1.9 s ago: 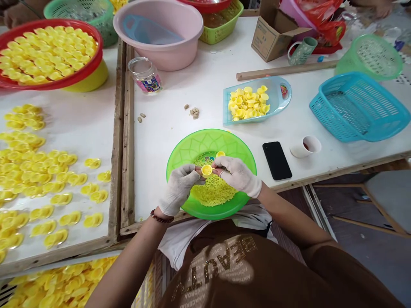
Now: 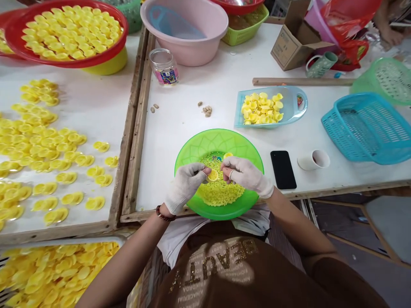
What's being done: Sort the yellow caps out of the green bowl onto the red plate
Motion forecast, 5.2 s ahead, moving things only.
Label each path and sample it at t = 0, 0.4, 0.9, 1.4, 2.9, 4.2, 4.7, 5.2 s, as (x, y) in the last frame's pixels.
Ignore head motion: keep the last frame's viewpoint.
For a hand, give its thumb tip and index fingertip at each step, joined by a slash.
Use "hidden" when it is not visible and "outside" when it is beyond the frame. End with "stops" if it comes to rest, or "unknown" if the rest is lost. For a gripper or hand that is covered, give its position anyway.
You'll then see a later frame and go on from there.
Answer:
yellow cap: (213, 175) (218, 179) (118, 163) hidden hidden hidden hidden hidden
yellow cap: (228, 157) (228, 157) (228, 157) (228, 157) (225, 168) (215, 166) hidden hidden
left hand: (212, 169)/(211, 175) (215, 174)/(215, 182) (105, 165)/(112, 166) (65, 174)/(65, 176) (227, 167)/(221, 168) (214, 161)/(211, 163) (76, 135)/(80, 140) unknown
right hand: (225, 173)/(224, 175) (219, 177)/(220, 180) (225, 181)/(223, 180) (211, 195)/(208, 185) (249, 135)/(238, 148) (227, 167)/(225, 172) (214, 200)/(215, 200) (215, 172)/(217, 180)

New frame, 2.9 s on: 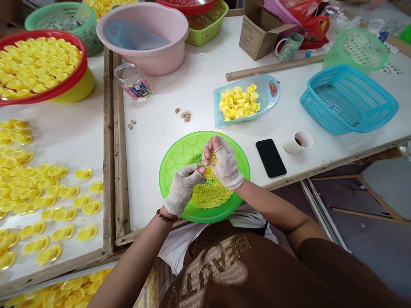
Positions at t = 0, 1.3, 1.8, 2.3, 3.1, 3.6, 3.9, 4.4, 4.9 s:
yellow cap: (208, 171) (196, 171) hidden hidden hidden hidden hidden hidden hidden
yellow cap: (220, 168) (220, 168) (220, 168) (219, 167) (217, 165) (209, 171) (201, 169) (199, 172) (193, 172)
left hand: (207, 170)/(204, 172) (191, 167)/(192, 170) (47, 172)/(53, 175) unknown
right hand: (217, 136)/(212, 150) (209, 170)/(208, 175) (206, 205)/(208, 203) (197, 177)/(202, 184) (238, 132)/(233, 148) (222, 137)/(223, 152) (213, 170)/(217, 175) (203, 177)/(194, 170) (202, 181)/(200, 178)

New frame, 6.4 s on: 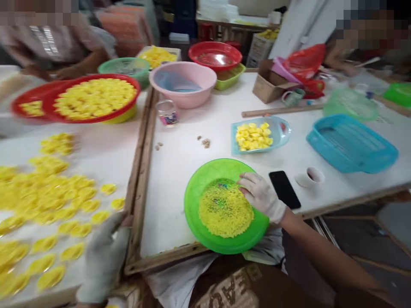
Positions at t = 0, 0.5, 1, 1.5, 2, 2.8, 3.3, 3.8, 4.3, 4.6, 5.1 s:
green plastic bowl: (227, 205) (228, 200) (224, 198) (224, 205) (218, 207) stops
light blue plastic scoop: (259, 134) (259, 134) (259, 134) (259, 134) (265, 135) (245, 142) (247, 146) (259, 138) (266, 141) stops
yellow cap: hidden hidden hidden hidden hidden hidden hidden (227, 213) (227, 213) (227, 213) (218, 206)
left hand: (135, 219)/(133, 212) (200, 212)/(189, 197) (198, 207)/(188, 193) (195, 207)/(190, 199) (189, 193)/(171, 177) (227, 180)/(221, 170) (231, 171)/(227, 156) (204, 194)/(204, 194) (215, 192)/(211, 189) (223, 201)/(220, 199) (226, 190)/(226, 191)
right hand: (244, 188)/(237, 185) (258, 179)/(254, 171) (261, 165)/(257, 166) (251, 141)/(254, 132) (282, 134)/(288, 134) (270, 124)/(273, 121) (268, 130)/(270, 126) (285, 133)/(284, 133) (285, 132)/(288, 125) (241, 164)/(238, 162) (252, 160)/(250, 163)

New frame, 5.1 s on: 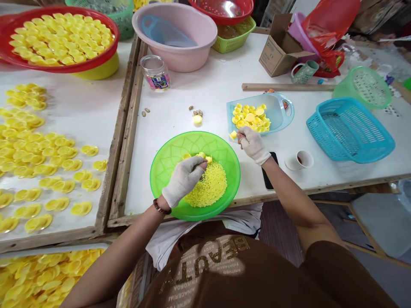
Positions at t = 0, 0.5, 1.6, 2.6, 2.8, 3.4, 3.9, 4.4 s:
yellow cap: (198, 176) (187, 167) (202, 178) hidden hidden hidden hidden hidden
left hand: (207, 162)/(207, 163) (191, 166)/(188, 164) (201, 177)/(202, 178) (46, 181)/(55, 184) (68, 162)/(71, 166) (185, 155)/(190, 156) (199, 169)/(192, 170) (203, 178)/(197, 175)
right hand: (240, 134)/(239, 138) (207, 177)/(206, 173) (212, 146)/(213, 154) (204, 189)/(202, 187) (204, 189)/(202, 186) (195, 190)/(197, 190) (208, 139)/(210, 152) (209, 140)/(208, 153)

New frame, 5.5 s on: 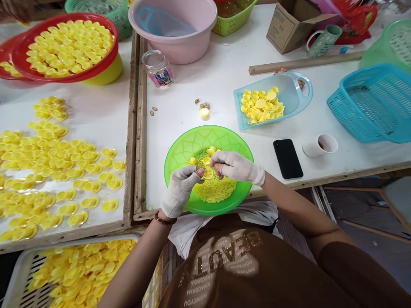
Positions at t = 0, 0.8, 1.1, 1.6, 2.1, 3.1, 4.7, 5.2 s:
yellow cap: (208, 173) (164, 180) hidden hidden hidden hidden hidden hidden
left hand: (205, 170)/(203, 175) (153, 182)/(157, 183) (74, 227)/(80, 228) (159, 173)/(163, 171) (208, 163)/(207, 165) (210, 168)/(205, 170) (109, 126)/(113, 133) (196, 162)/(197, 162)
right hand: (215, 168)/(212, 169) (221, 173)/(218, 171) (218, 170)/(217, 171) (210, 185)/(213, 184) (222, 139)/(227, 150) (214, 143)/(213, 153) (212, 177)/(214, 169) (206, 181)/(210, 184)

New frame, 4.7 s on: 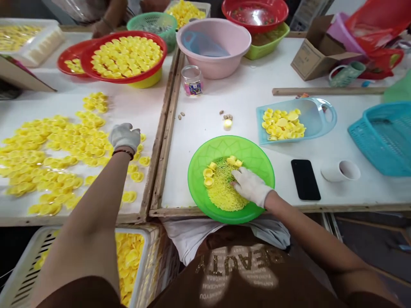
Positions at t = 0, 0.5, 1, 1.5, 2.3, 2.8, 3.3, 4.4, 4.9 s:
yellow cap: hidden hidden hidden (237, 180) (242, 177) (230, 174) (222, 172) hidden hidden
left hand: (148, 123)/(149, 130) (217, 167)/(217, 167) (231, 174)/(234, 176) (233, 177)/(232, 179) (242, 178)/(235, 177) (229, 173)/(226, 173) (216, 167)/(213, 169) unknown
right hand: (231, 184)/(232, 178) (226, 188)/(229, 191) (252, 136)/(247, 149) (258, 138)/(254, 150) (259, 141)/(253, 151) (233, 176)/(234, 172) (241, 183)/(235, 182) unknown

